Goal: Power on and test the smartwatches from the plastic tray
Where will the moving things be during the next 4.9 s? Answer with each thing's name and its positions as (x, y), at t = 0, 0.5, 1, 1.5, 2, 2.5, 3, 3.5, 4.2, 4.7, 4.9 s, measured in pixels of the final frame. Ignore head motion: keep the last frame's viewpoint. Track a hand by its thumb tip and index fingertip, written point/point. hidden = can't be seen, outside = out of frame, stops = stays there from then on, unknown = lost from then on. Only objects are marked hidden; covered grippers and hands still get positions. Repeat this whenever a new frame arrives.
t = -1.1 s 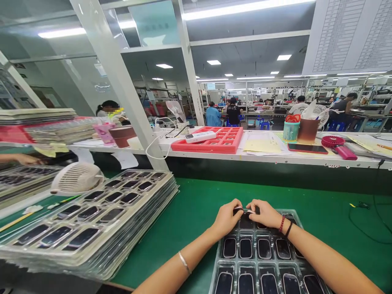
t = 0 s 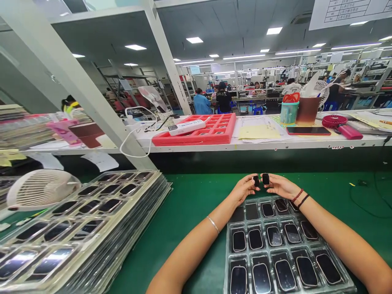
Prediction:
black smartwatch: (265, 179) (263, 181) (264, 182) (265, 182) (264, 185) (263, 185) (265, 186) (266, 184) (264, 187) (265, 184) (265, 184)
left hand: (256, 181)/(257, 176) (254, 181)/(255, 176) (255, 185)/(256, 178) (257, 187)/(257, 177) (258, 185)/(259, 182) (257, 186)/(259, 182) (256, 184)/(258, 182) (251, 186)/(256, 179) (254, 183)/(257, 178) (253, 183)/(256, 179) (254, 190)/(257, 178)
right hand: (268, 178)/(263, 176) (265, 180)/(260, 178) (263, 186)/(260, 179) (262, 186)/(259, 179) (261, 187)/(259, 184) (261, 187)/(258, 185) (263, 184)/(260, 184) (264, 186)/(260, 182) (263, 187)/(258, 183) (264, 183)/(260, 181) (264, 189)/(260, 179)

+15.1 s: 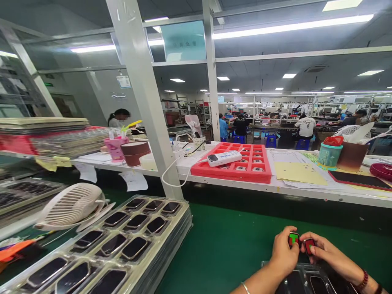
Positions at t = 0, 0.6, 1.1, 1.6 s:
black smartwatch: (309, 246) (310, 241) (310, 236) (313, 242)
right hand: (309, 247)/(300, 242) (308, 244)/(301, 236) (314, 246)/(303, 229) (310, 245)/(302, 234)

